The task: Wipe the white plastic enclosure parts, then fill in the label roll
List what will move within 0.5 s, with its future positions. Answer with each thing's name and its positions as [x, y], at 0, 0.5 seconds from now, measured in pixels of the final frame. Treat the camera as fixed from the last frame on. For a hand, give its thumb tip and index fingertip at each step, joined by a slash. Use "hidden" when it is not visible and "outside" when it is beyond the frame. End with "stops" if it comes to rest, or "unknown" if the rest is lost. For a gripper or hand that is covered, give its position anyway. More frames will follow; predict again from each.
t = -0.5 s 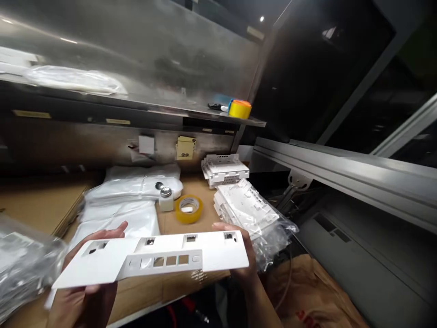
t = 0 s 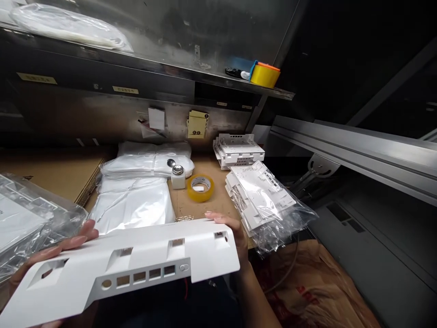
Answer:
white plastic enclosure cover: [130, 267] [153, 254]

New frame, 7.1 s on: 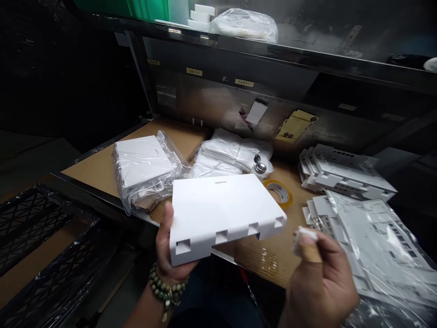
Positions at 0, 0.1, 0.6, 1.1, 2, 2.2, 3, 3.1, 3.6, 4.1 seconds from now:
white plastic enclosure cover: [222, 211] [228, 214] [225, 231] [233, 234] [251, 230] [246, 221] [244, 214] [237, 210] [230, 208] [238, 209]
small white wipe: [305, 238] [320, 238] [305, 234] [322, 237] [334, 249] [333, 258] [234, 249] [228, 249] [205, 251] hidden
left hand: [173, 201]/[193, 193] [156, 205]/[196, 194] unknown
right hand: [300, 233]/[303, 231] [319, 231]/[316, 227] [303, 229]/[293, 233] [322, 239]/[315, 234] [349, 242]/[326, 241] [344, 252]/[324, 243] [239, 254]/[236, 243] [220, 251]/[213, 243] [218, 251]/[211, 245] [222, 254]/[209, 250]

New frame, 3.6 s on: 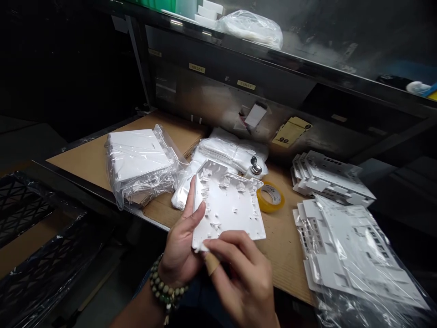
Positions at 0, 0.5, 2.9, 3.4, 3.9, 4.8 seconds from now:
white plastic enclosure cover: [227, 207] [235, 208] hidden hidden hidden [229, 240]
small white wipe: [202, 247] hidden [297, 211] [305, 213] [307, 223] [265, 195]
left hand: [208, 201]/[196, 179] [223, 221]/[205, 182] unknown
right hand: [214, 248]/[208, 242] [218, 251]/[205, 247] [297, 214]/[294, 207] [307, 218]/[307, 212] [305, 229]/[311, 222] [265, 205]/[263, 195]

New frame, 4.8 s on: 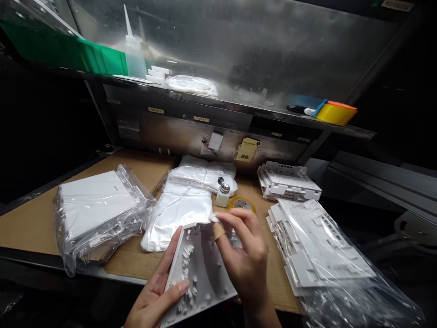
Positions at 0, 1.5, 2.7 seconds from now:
white plastic enclosure cover: [198, 272] hidden [172, 291]
left hand: [185, 273]/[177, 233] [184, 235]/[185, 228] [194, 229]/[187, 228]

